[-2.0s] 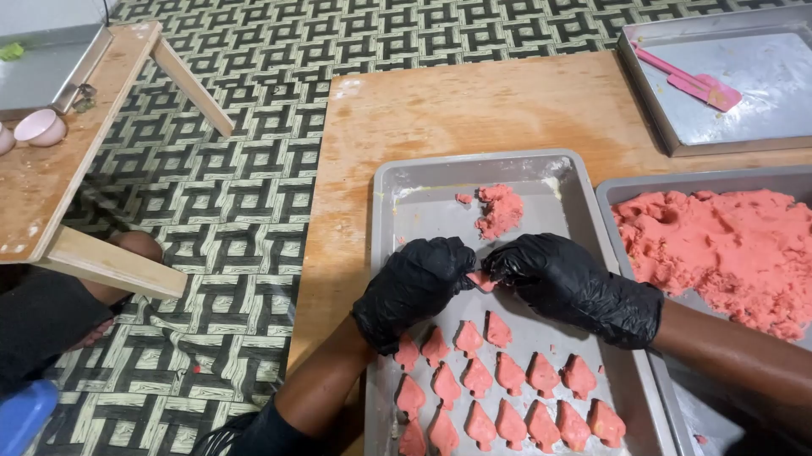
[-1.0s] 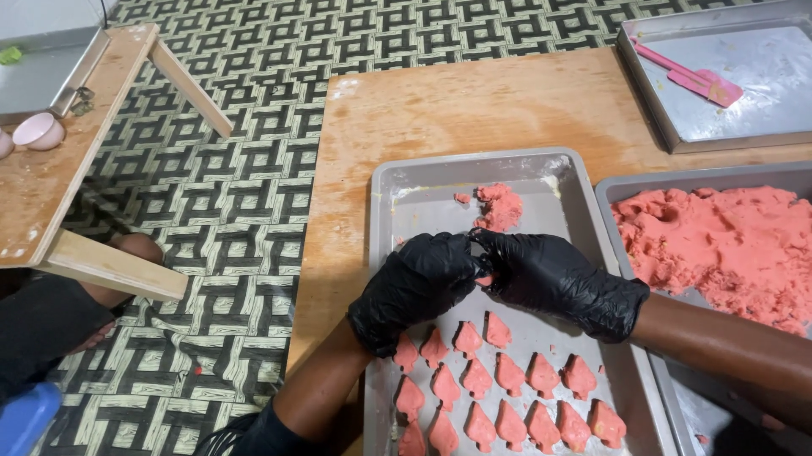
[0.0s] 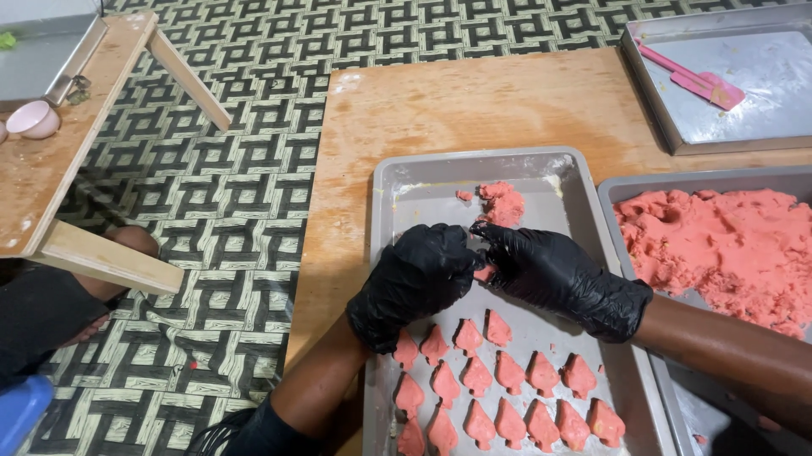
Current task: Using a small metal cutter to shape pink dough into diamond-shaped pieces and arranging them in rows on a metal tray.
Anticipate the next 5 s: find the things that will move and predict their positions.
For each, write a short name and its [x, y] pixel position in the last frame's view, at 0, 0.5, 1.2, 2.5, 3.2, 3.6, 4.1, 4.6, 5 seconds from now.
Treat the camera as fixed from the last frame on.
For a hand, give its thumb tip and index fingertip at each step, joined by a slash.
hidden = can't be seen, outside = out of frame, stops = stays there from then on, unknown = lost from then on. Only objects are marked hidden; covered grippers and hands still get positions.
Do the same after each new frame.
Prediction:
small metal cutter: [480, 247] [481, 248] [481, 247] [497, 251] [522, 243] [511, 226] [489, 250] [485, 240] [485, 236]
spade-shaped pink dough piece: [485, 272] [488, 271] [488, 268] [500, 266] [530, 263] stops
left hand: [480, 273]/[471, 257] [481, 274]/[471, 267] [481, 269]/[476, 250] [469, 256]/[454, 270] [484, 287]/[479, 274] [491, 264]/[492, 215] [485, 266]/[475, 236] [480, 253]/[473, 227] [473, 242]/[460, 243]
right hand: [481, 276]/[485, 243] [483, 273]/[484, 242] [484, 270]/[483, 241] [494, 250]/[496, 223] [532, 240]/[525, 206] [531, 236]/[535, 186] [498, 247]/[487, 214] [508, 247]/[500, 216] [515, 236]/[504, 212]

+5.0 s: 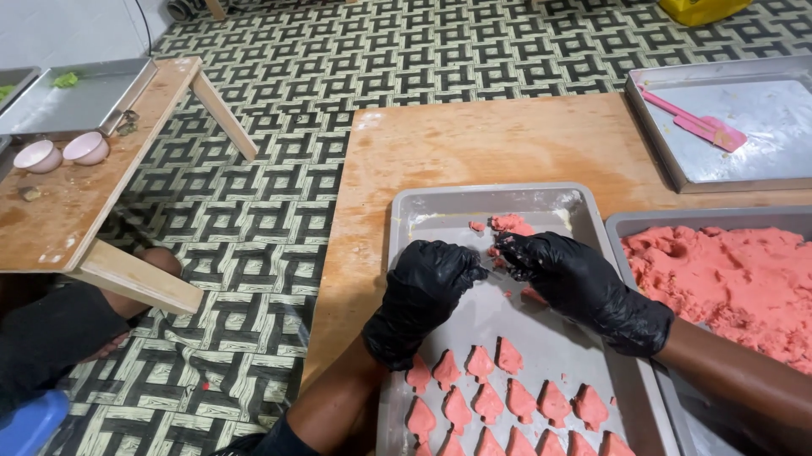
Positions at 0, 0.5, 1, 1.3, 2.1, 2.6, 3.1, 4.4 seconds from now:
small metal cutter: [492, 266] [513, 271] [510, 273] [513, 272] [509, 277] stops
spade-shaped pink dough piece: [534, 295] [534, 295] [535, 291] [535, 305] [535, 312] [531, 337] [535, 355] [536, 357]
left hand: [481, 270]/[469, 271] [467, 278]/[468, 254] [470, 290]/[473, 259] [468, 291]/[471, 259] [470, 291]/[472, 258] [470, 291]/[475, 260] [470, 292]/[476, 262] [469, 293]/[476, 266]
right hand: [520, 266]/[510, 243] [537, 266]/[525, 255] [553, 284]/[526, 258] [547, 296]/[525, 268] [548, 309]/[551, 303] [538, 336]/[537, 327] [546, 352]/[543, 344] [510, 348]/[495, 334]

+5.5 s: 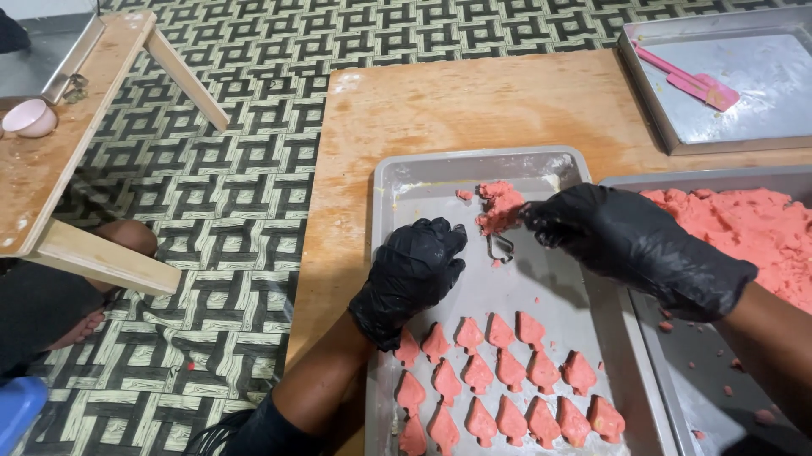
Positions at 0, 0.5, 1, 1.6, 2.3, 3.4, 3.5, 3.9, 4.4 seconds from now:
small metal cutter: [500, 247] [500, 247] [499, 247] [496, 244] [497, 246] [497, 256] [498, 259] [499, 279] [499, 279]
small lump of pink dough: hidden hidden hidden hidden hidden [493, 230] [494, 232] [511, 221] [497, 250]
left hand: [457, 257]/[460, 235] [456, 235]/[446, 222] [422, 239]/[452, 199] [465, 240]/[442, 225] [453, 251]/[455, 228] [455, 254]/[458, 232] stops
right hand: [562, 239]/[527, 218] [545, 260]/[525, 239] [502, 220]/[480, 233] [522, 239]/[514, 221] [498, 246]/[497, 225] [505, 250]/[520, 261] [498, 253]/[514, 265] [518, 212]/[522, 222] [515, 253]/[513, 259]

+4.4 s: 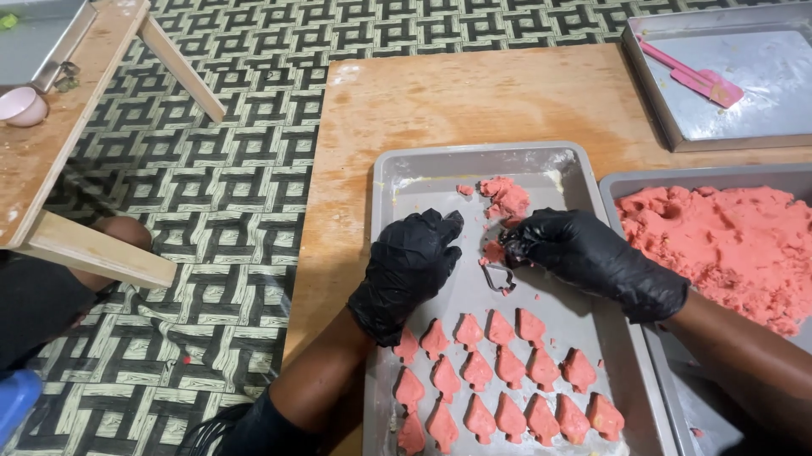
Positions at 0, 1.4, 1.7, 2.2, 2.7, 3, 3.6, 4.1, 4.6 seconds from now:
small lump of pink dough: [497, 247] hidden hidden hidden hidden hidden hidden hidden [530, 233]
clump of pink dough scraps: [506, 198] hidden [506, 189] [521, 204] [530, 200] stops
left hand: [458, 253]/[459, 225] [457, 256]/[461, 227] [458, 254]/[462, 223] [459, 255]/[461, 226] [459, 254]/[460, 227] [459, 254]/[460, 225] [462, 255]/[462, 229] [458, 256]/[463, 225] [476, 282]/[497, 245]
right hand: [515, 250]/[513, 257] [484, 223]/[479, 216] [489, 241]/[486, 234] [522, 251]/[527, 241] [528, 255]/[538, 233] [530, 250]/[535, 238] [549, 268]/[535, 252] [536, 269]/[533, 271] [536, 258]/[528, 242]

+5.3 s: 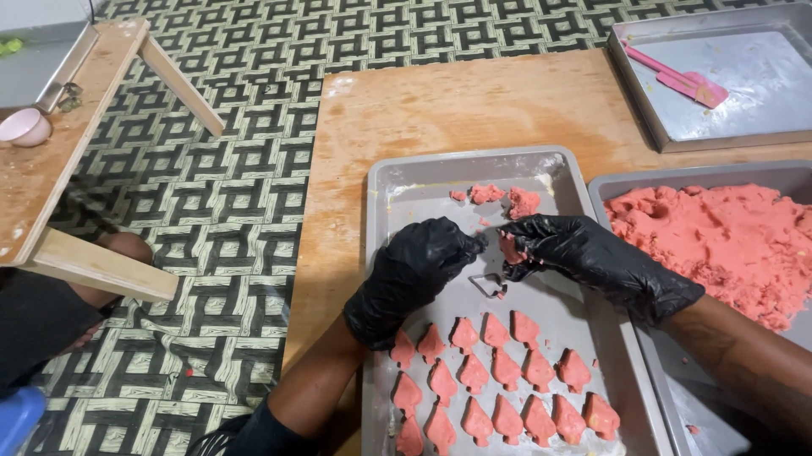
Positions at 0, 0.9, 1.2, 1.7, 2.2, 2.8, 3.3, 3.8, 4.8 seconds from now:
small metal cutter: [488, 285] [490, 282] [481, 273] [449, 224] [445, 221] [447, 225] [451, 230] [479, 283] [471, 268]
small lump of pink dough: [511, 246] [514, 248] [524, 261] [501, 248] hidden hidden hidden [521, 236] [491, 257]
left hand: [464, 254]/[452, 252] [487, 277]/[472, 271] [473, 282]/[461, 273] [440, 232]/[429, 233] [440, 232]/[430, 228] [440, 234]/[434, 233] [442, 242]/[436, 238] [466, 292]/[463, 264] [458, 264]/[447, 256]
right hand: [510, 236]/[494, 241] [521, 248]/[513, 242] [518, 265]/[509, 248] [496, 261]/[491, 240] [465, 222]/[464, 204] [478, 268]/[475, 251] [498, 282]/[491, 271] [515, 218]/[512, 233] [488, 252]/[481, 244]

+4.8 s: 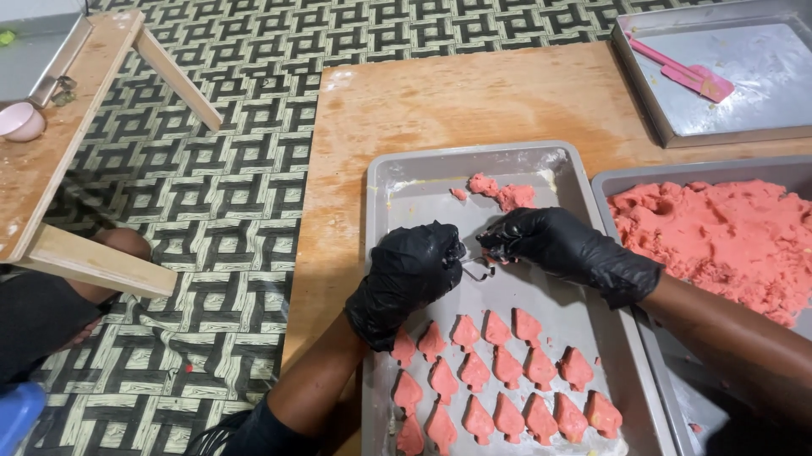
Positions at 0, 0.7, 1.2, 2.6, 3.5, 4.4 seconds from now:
small lump of pink dough: [496, 256] [489, 262] [485, 266] [496, 264] stops
left hand: [463, 263]/[452, 254] [462, 270]/[459, 264] [467, 273]/[460, 268] [472, 260]/[462, 263] [467, 271]/[455, 273] [469, 262]/[460, 265]
right hand: [494, 251]/[487, 242] [476, 240]/[470, 240] [485, 255]/[486, 241] [492, 276]/[488, 254] [513, 268]/[508, 265] [491, 283]/[487, 259]

